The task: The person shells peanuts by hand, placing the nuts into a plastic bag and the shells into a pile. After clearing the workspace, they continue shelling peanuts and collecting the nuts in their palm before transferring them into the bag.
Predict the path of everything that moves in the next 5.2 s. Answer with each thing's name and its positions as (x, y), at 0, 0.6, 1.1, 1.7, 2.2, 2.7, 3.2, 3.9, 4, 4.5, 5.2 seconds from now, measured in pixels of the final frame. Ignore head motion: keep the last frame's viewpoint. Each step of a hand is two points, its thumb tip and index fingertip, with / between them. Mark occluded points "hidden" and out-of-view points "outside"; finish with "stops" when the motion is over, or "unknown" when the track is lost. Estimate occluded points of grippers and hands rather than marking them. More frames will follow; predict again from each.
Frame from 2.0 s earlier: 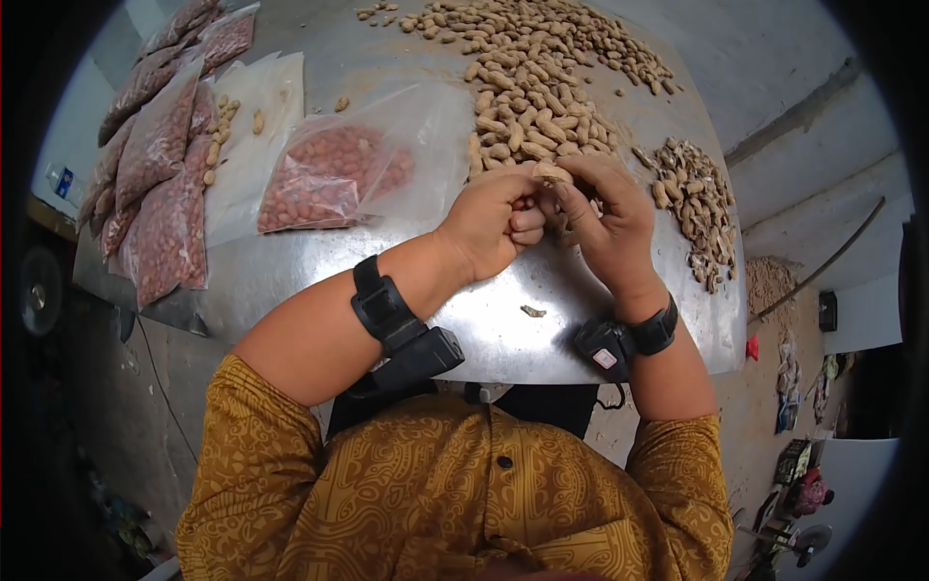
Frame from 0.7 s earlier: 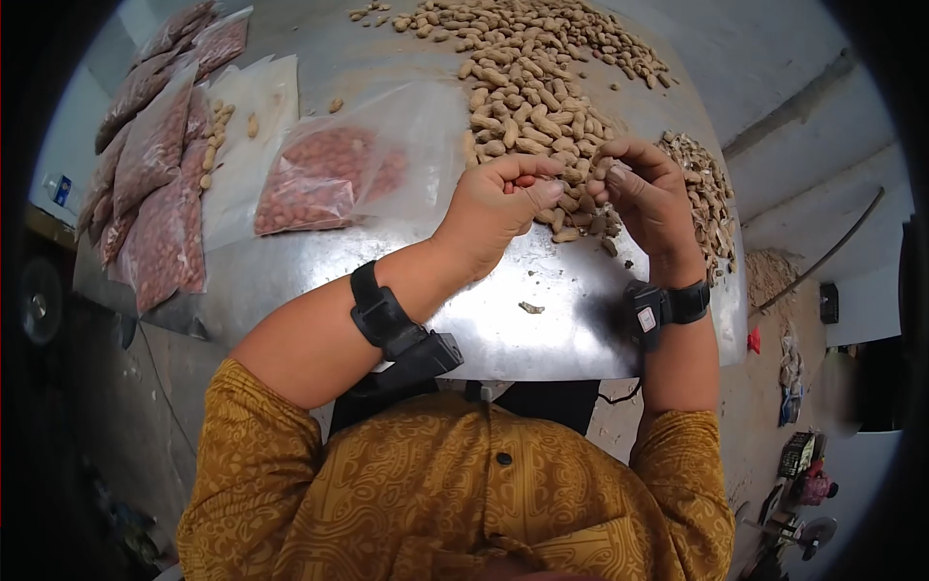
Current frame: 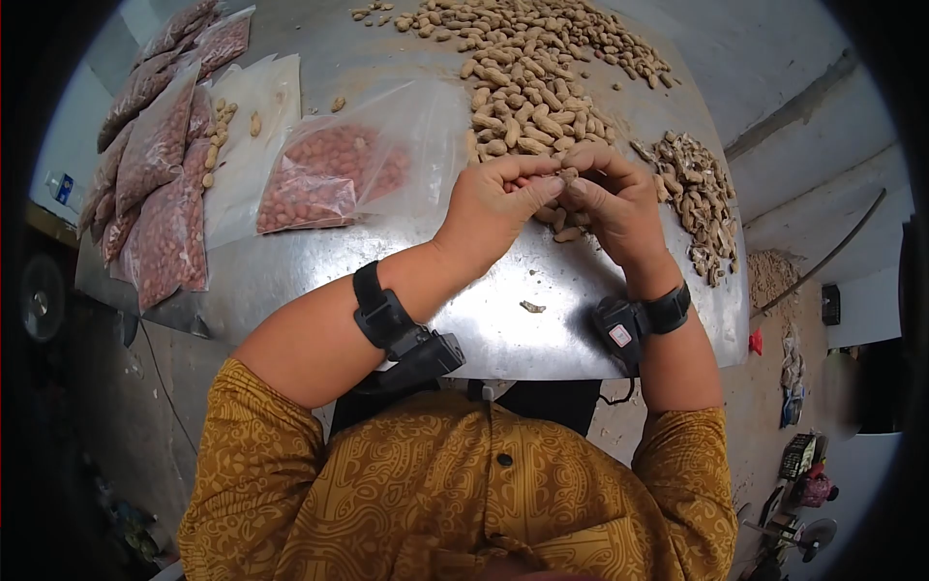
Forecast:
peanut pod: (568, 174) (561, 177) (558, 182) (557, 171) (541, 178) (557, 173) hidden hidden hidden hidden hidden
peanut pod: hidden hidden hidden hidden hidden hidden hidden (583, 165) (567, 172) (558, 173) (553, 170)
left hand: (558, 183)/(559, 170) (555, 181)/(555, 177) (550, 176)/(554, 170) (538, 163)/(551, 162) (526, 162)/(533, 173) (533, 167)/(546, 175) (532, 159)/(545, 175) (553, 183)/(559, 165) (558, 181)/(561, 162) (553, 177)/(556, 167) (549, 176)/(555, 173)
right hand: (575, 179)/(570, 163) (565, 185)/(562, 164) (561, 195)/(555, 171) (571, 179)/(572, 156) (553, 191)/(549, 166) (565, 185)/(567, 158) (663, 163)/(668, 155) (597, 177)/(597, 154) (581, 187)/(583, 166) (564, 183)/(570, 170) (562, 179)/(551, 187)

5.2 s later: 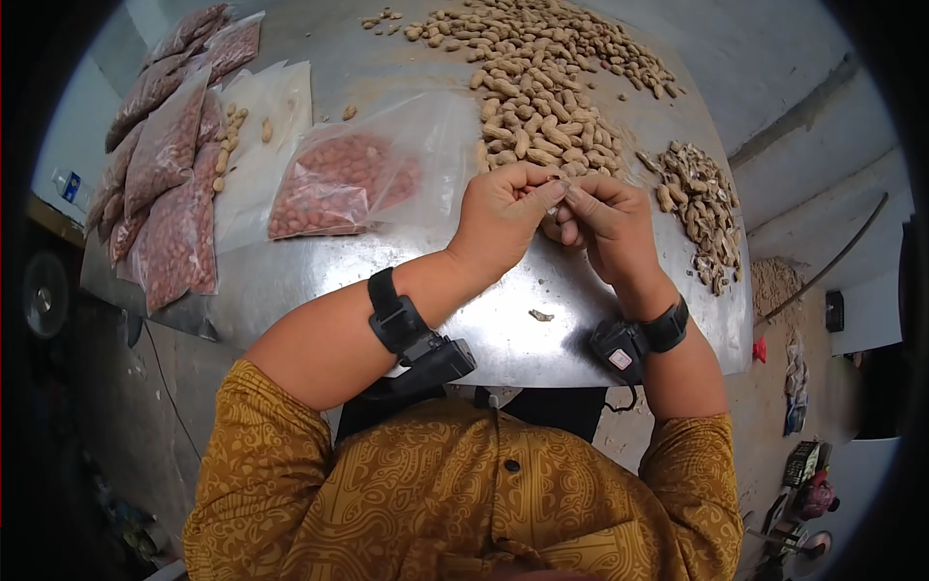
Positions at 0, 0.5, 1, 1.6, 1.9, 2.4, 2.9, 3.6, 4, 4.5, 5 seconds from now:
handful of red peanut kernels: hidden hidden (518, 220) (522, 207) (524, 207) (524, 199) (524, 190) hidden hidden (517, 222) (525, 236)
peanut pod: hidden hidden hidden hidden hidden (582, 175) (565, 179) (566, 172) (566, 175) (550, 189) (543, 206)
left hand: (559, 187)/(565, 185) (550, 175)/(566, 167) (534, 174)/(544, 188) (536, 173)/(558, 174) (538, 171)/(558, 175) (562, 189)/(565, 178) (565, 187)/(566, 176) (548, 171)/(559, 175) (547, 176)/(562, 172) (534, 168)/(555, 174) (530, 166)/(552, 194)
right hand: (572, 190)/(560, 197) (584, 176)/(571, 181) (566, 198)/(565, 175) (685, 155)/(693, 141) (608, 200)/(601, 182) (598, 188)/(607, 178) (569, 193)/(564, 188) (586, 176)/(570, 185) (579, 184)/(571, 178) (558, 198)/(555, 175) (553, 216)/(551, 195)

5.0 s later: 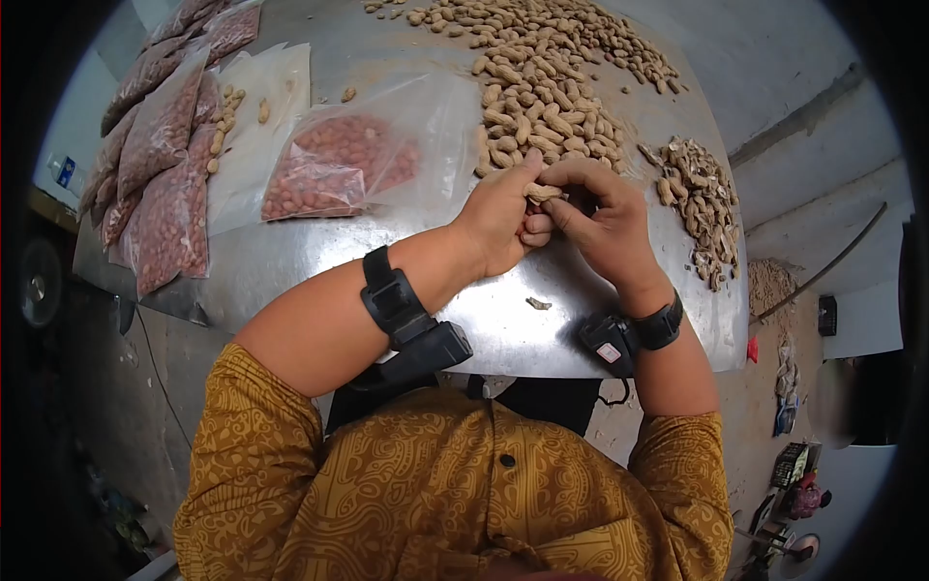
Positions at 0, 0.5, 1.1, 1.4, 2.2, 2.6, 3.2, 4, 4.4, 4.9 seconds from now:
handful of red peanut kernels: (525, 222) (531, 213) (524, 198) (530, 201) (531, 179) (539, 192) (534, 197) (526, 205) stops
peanut pod: (544, 192) (576, 173) hidden hidden hidden hidden hidden hidden hidden hidden
peanut pod: hidden hidden hidden hidden (567, 172) (568, 194) (571, 179) (570, 184) (560, 191) (582, 169)
left hand: (533, 151)/(554, 180) (525, 143)/(576, 189) (535, 152)/(564, 168) (545, 160)/(564, 170) (576, 179)/(577, 169) (577, 194)/(577, 203) (576, 175)/(582, 201) (545, 161)/(557, 184) (537, 155)/(555, 188) (551, 171)/(569, 181)
right hand: (554, 203)/(553, 181) (575, 192)/(580, 171) (666, 159)/(669, 136) (598, 180)/(591, 163) (580, 184)/(577, 156) (566, 202)/(548, 169) (569, 198)/(555, 162) (565, 210)/(568, 158) (564, 213)/(562, 156) (569, 196)/(575, 141)

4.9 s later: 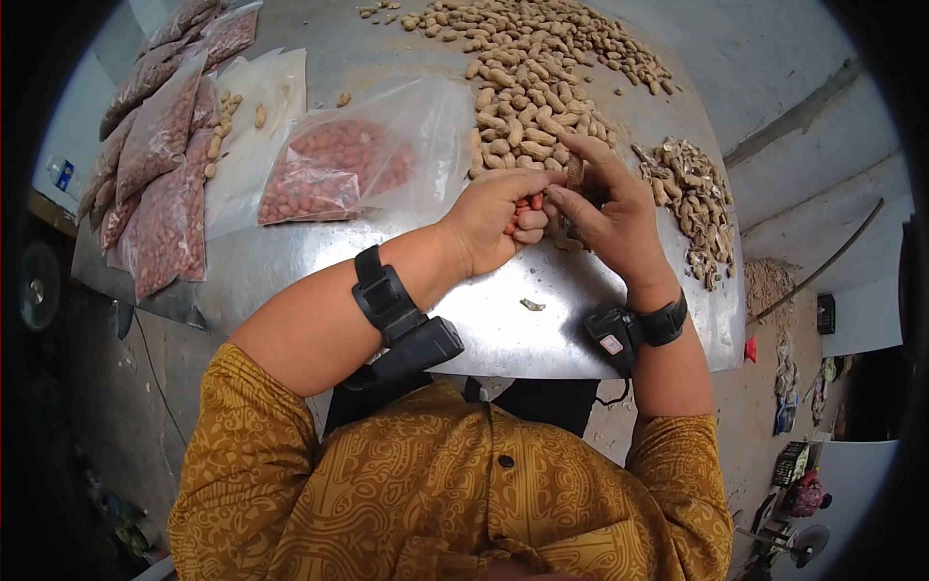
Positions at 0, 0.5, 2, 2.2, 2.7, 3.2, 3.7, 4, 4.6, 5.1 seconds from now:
handful of red peanut kernels: (524, 206) (524, 212) hidden hidden (519, 179) (522, 178) (516, 188) (513, 193) (508, 202) (516, 200)
peanut pod: hidden hidden hidden (572, 164) (555, 168) (561, 165) (561, 161) (549, 160) (545, 172) (581, 152)
left hand: (543, 172)/(561, 182) (547, 177)/(546, 195) (553, 176)/(561, 166) (560, 173)/(563, 161) (562, 182)/(562, 173) (557, 174)/(550, 171) (539, 151)/(554, 151) (523, 147)/(530, 170) (530, 155)/(538, 160) (536, 164)/(550, 148)
right hand: (561, 197)/(566, 142) (564, 205)/(563, 142) (601, 169)/(602, 150) (582, 178)/(582, 155) (561, 183)/(548, 186) (562, 181)/(550, 190) (585, 161)/(564, 167) (559, 173)/(556, 150) (554, 182)/(550, 153) (589, 162)/(586, 137)

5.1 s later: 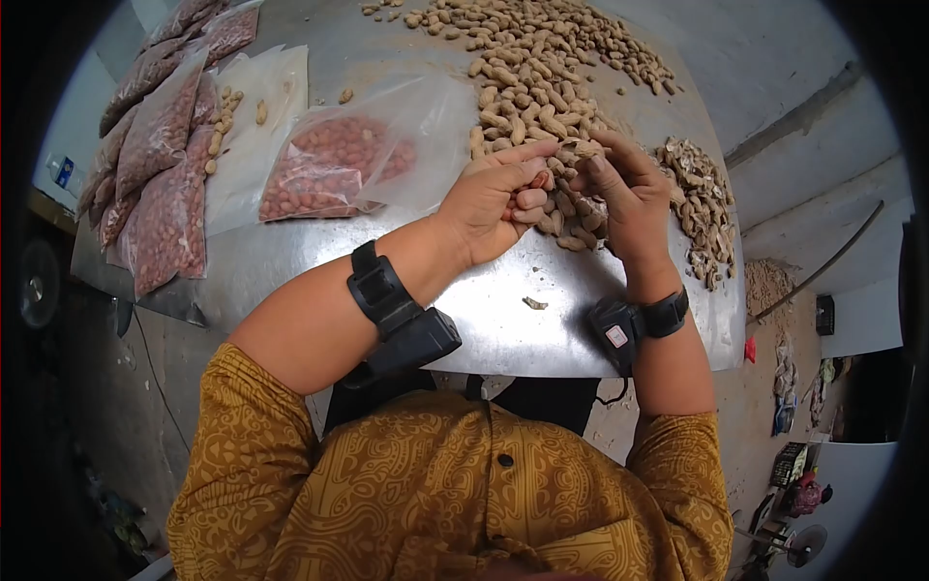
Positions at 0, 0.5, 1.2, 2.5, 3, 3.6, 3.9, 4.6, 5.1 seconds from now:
open clear plastic bag of red peanut kernels: (366, 153) (366, 153) (366, 153) (385, 152) (356, 148) (378, 151) stops
handful of red peanut kernels: (520, 198) (526, 186) (540, 180) (517, 180) hidden hidden hidden hidden hidden
peanut pod: hidden hidden hidden hidden hidden hidden hidden (588, 216) (591, 184)
left hand: (541, 162)/(554, 146) (540, 159)/(550, 149) (544, 156)/(553, 154) (338, 84)/(361, 59) (251, 84)/(279, 51) (313, 105)/(333, 61) (574, 234)/(593, 214) (554, 217)/(562, 202) (576, 201)/(577, 177)
right hand: (593, 160)/(590, 136) (659, 147)/(668, 130) (627, 154)/(621, 149) (578, 156)/(513, 134) (422, 31)/(373, 70) (592, 127)/(584, 117) (599, 192)/(596, 183) (600, 222)/(595, 209) (604, 190)/(608, 180)

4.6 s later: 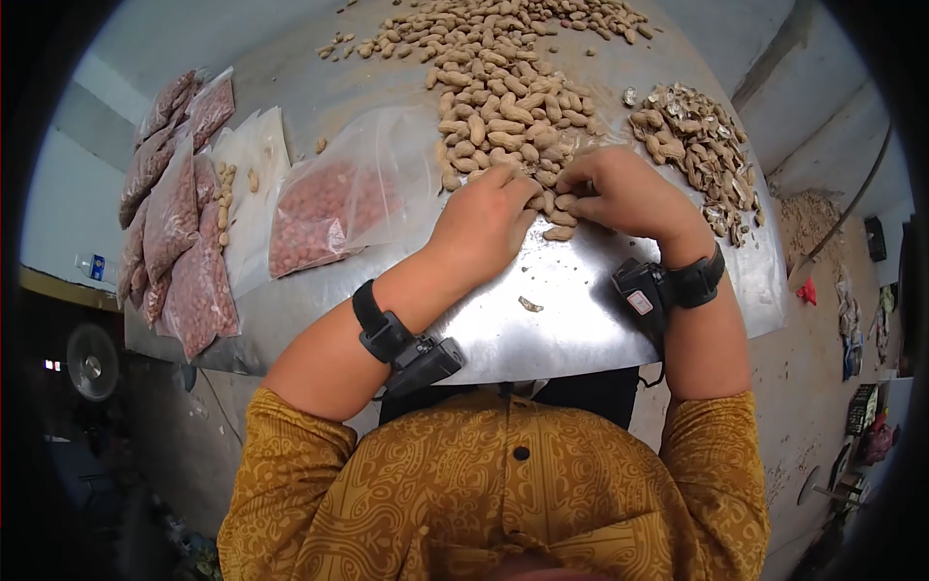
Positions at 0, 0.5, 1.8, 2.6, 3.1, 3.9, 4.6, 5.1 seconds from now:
peanut pod: (566, 202) (546, 172) (532, 189) (530, 164) (509, 176) hidden hidden hidden
peanut pod: hidden hidden hidden hidden hidden hidden (574, 150) (529, 174)
left hand: (527, 213)/(532, 195) (534, 194)/(532, 168) (532, 197)/(530, 196) (504, 159)/(522, 173) (496, 163)/(513, 167) (486, 165)/(513, 152) (519, 186)/(526, 161) (531, 190)/(533, 162)
right hand: (580, 204)/(573, 192) (559, 175)/(562, 162) (531, 220)/(508, 176) (526, 181)/(516, 154) (521, 185)/(510, 161) (625, 126)/(627, 116) (586, 153)/(582, 146) (542, 177)/(545, 164)

